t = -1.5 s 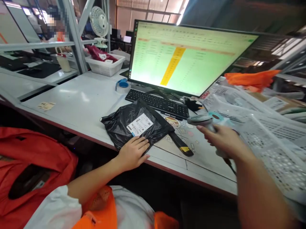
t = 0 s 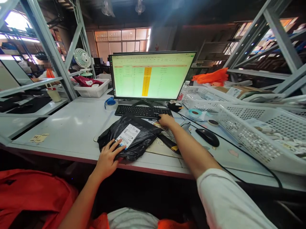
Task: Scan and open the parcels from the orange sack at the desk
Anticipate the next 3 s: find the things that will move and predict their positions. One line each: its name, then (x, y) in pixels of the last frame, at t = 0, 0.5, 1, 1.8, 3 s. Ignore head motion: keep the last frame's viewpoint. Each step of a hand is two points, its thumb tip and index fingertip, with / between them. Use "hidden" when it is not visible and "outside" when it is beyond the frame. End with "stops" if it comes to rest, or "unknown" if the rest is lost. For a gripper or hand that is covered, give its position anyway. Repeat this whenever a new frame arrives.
black plastic mailer bag: (130, 137) (130, 137) (127, 126) (126, 145) (124, 149)
black and yellow utility knife: (169, 143) (169, 143) (166, 130) (133, 147) (168, 155)
left hand: (117, 157)/(126, 146) (116, 158)/(126, 146) (92, 122)/(94, 128) (116, 133)/(117, 133) (99, 122)/(99, 120)
right hand: (159, 118)/(160, 114) (154, 118)/(156, 115) (162, 141)/(160, 136) (136, 143)/(131, 138) (124, 192)/(131, 197)

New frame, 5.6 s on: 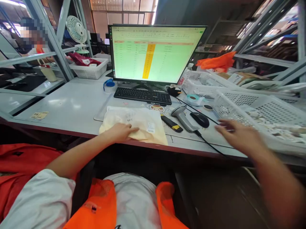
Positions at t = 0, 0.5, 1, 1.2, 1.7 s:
grey barcode scanner: (183, 118) (180, 113) (169, 125) (178, 110) (188, 116)
left hand: (131, 136)/(140, 128) (158, 158)/(159, 140) (153, 152)/(155, 151) (149, 144)/(150, 139) (139, 139)/(138, 125)
right hand: (217, 127)/(218, 123) (178, 118)/(183, 117) (171, 135)/(172, 133) (176, 116)/(181, 117) (158, 105)/(159, 101)

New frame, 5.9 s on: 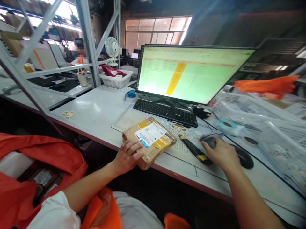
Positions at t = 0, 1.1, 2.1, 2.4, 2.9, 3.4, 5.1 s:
grey barcode scanner: (210, 141) (194, 119) (222, 146) stops
black and yellow utility knife: (195, 150) (195, 150) (195, 150) (195, 150) (188, 145) (167, 136) (202, 139)
brown cardboard box with yellow tape: (149, 141) (146, 140) (138, 124) (139, 123) (134, 121) (138, 123) (151, 129)
left hand: (138, 157)/(144, 154) (137, 152)/(138, 142) (132, 133)/(119, 116) (134, 135)/(119, 116) (129, 131)/(139, 112) (133, 135)/(145, 119) (137, 141)/(131, 121)
right hand: (203, 140)/(212, 137) (194, 127)/(199, 129) (178, 120)/(180, 119) (176, 121)/(178, 120) (185, 143)/(181, 135) (162, 133)/(158, 122) (188, 137)/(192, 146)

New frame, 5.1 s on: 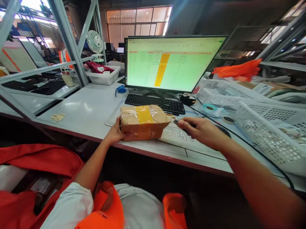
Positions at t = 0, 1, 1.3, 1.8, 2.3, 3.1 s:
black and yellow utility knife: (187, 123) (234, 127) (191, 142) (177, 135) stops
brown cardboard box with yellow tape: (144, 122) (143, 127) (146, 129) (145, 128) (147, 129) (145, 132)
left hand: (132, 135)/(125, 117) (129, 135)/(125, 113) (149, 136)/(145, 121) (147, 128)/(143, 122) (150, 130)/(149, 121) (148, 130)/(151, 123)
right hand: (176, 123)/(181, 131) (193, 127)/(195, 130) (170, 129)/(171, 127) (147, 118)/(146, 114) (150, 102)/(157, 110) (151, 104)/(157, 111)

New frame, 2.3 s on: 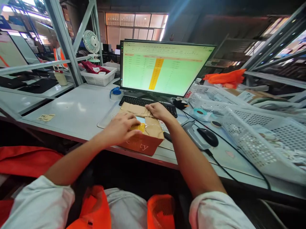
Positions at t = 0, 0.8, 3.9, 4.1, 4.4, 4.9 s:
grey barcode scanner: (195, 135) (195, 135) (195, 135) (198, 131) (189, 129) (177, 135)
white product box: (141, 120) (139, 125) hidden (126, 117) (133, 119) (138, 120)
right hand: (144, 104)/(151, 112) (145, 105)/(151, 112) (248, 140)/(248, 131) (194, 138)/(195, 132) (186, 134)/(194, 130) (180, 147)/(180, 144)

